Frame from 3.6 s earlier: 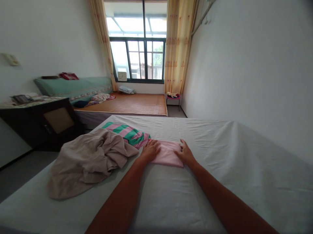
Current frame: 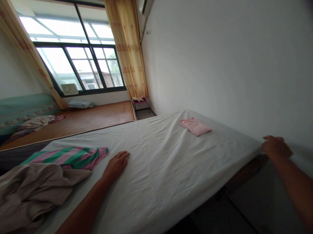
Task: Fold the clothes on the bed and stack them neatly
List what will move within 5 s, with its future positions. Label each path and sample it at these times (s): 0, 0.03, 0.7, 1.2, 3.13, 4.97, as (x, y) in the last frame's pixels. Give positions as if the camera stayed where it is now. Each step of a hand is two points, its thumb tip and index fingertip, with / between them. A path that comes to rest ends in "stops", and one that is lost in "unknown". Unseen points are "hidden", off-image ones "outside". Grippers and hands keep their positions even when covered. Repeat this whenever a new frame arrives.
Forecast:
beige T-shirt: (35, 194) (35, 194) (35, 194) (35, 194) hidden (143, 148)
left hand: (127, 159)/(130, 153) (128, 158)/(131, 153) (116, 146)/(117, 147) (107, 144)/(107, 143) unknown
right hand: (260, 138)/(253, 135) (251, 136)/(245, 133) (185, 140)/(185, 139) (162, 146)/(159, 141) (177, 128)/(174, 129) (182, 128)/(182, 126)

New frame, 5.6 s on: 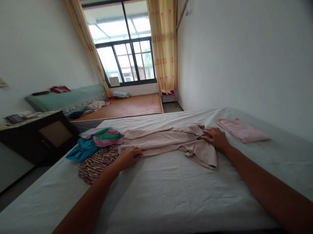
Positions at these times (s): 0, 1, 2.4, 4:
beige T-shirt: (171, 141) (171, 140) (173, 115) (174, 139)
left hand: (139, 157)/(143, 157) (133, 158)/(139, 155) (95, 111)/(94, 108) (125, 153)/(133, 151)
right hand: (204, 136)/(203, 132) (217, 154)/(207, 149) (239, 91)/(239, 86) (230, 151)/(227, 150)

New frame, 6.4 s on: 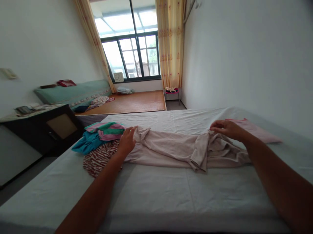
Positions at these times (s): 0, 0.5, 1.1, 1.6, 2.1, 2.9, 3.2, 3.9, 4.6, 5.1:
left hand: (133, 138)/(138, 129) (147, 136)/(148, 131) (141, 140)/(139, 130) (137, 138)/(137, 131) (137, 139)/(140, 133) (135, 139)/(137, 133) (134, 138)/(136, 132) (138, 136)/(139, 131) (136, 140)/(138, 135) (135, 141)/(136, 140)
right hand: (211, 131)/(210, 131) (198, 144)/(194, 140) (230, 124)/(228, 124) (227, 130)/(226, 130) (224, 130)/(224, 130) (225, 128)/(222, 123) (220, 114)/(215, 112) unknown

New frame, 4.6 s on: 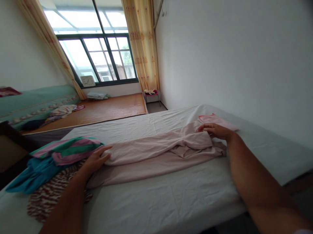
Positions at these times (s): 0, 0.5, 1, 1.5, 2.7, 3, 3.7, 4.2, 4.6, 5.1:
beige T-shirt: (161, 157) (160, 155) (159, 155) (162, 153) (164, 154) (167, 154) (162, 154) (162, 156) (166, 156) (160, 157)
left hand: (110, 155)/(113, 148) (110, 156)/(112, 155) unknown
right hand: (203, 132)/(199, 131) (202, 124)/(200, 120) (203, 130)/(201, 127) (202, 135)/(197, 132) (204, 129)/(207, 131) (204, 130)/(209, 135) (200, 126)/(201, 120) (181, 144)/(177, 139) (183, 143)/(179, 138) (170, 153)/(167, 153)

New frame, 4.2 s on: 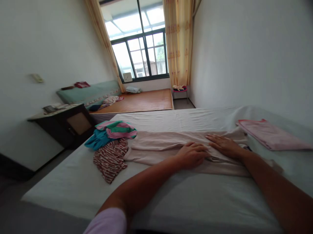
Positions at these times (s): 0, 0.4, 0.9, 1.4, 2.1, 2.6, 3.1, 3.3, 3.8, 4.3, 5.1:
beige T-shirt: (186, 151) (190, 152) (184, 151) (184, 152) (185, 151) (182, 149) (197, 150) (197, 150) (193, 149) stops
left hand: (204, 158)/(211, 155) (154, 140)/(157, 135) (139, 138)/(137, 137) (138, 137)/(135, 136) (142, 138)/(142, 138) (131, 131)/(131, 131) (169, 142)/(170, 139) (171, 139)/(173, 138) (183, 151)/(182, 139) (184, 154)/(188, 146) (193, 169)/(198, 160)
right hand: (209, 144)/(204, 138) (211, 144)/(206, 138) (195, 150)/(191, 149) (198, 156)/(193, 158) (199, 154)/(195, 154) (232, 127)/(229, 126) (221, 133)/(218, 133) (222, 133)/(219, 132) (220, 139)/(216, 136) (223, 139)/(219, 137) (224, 139)/(223, 140)

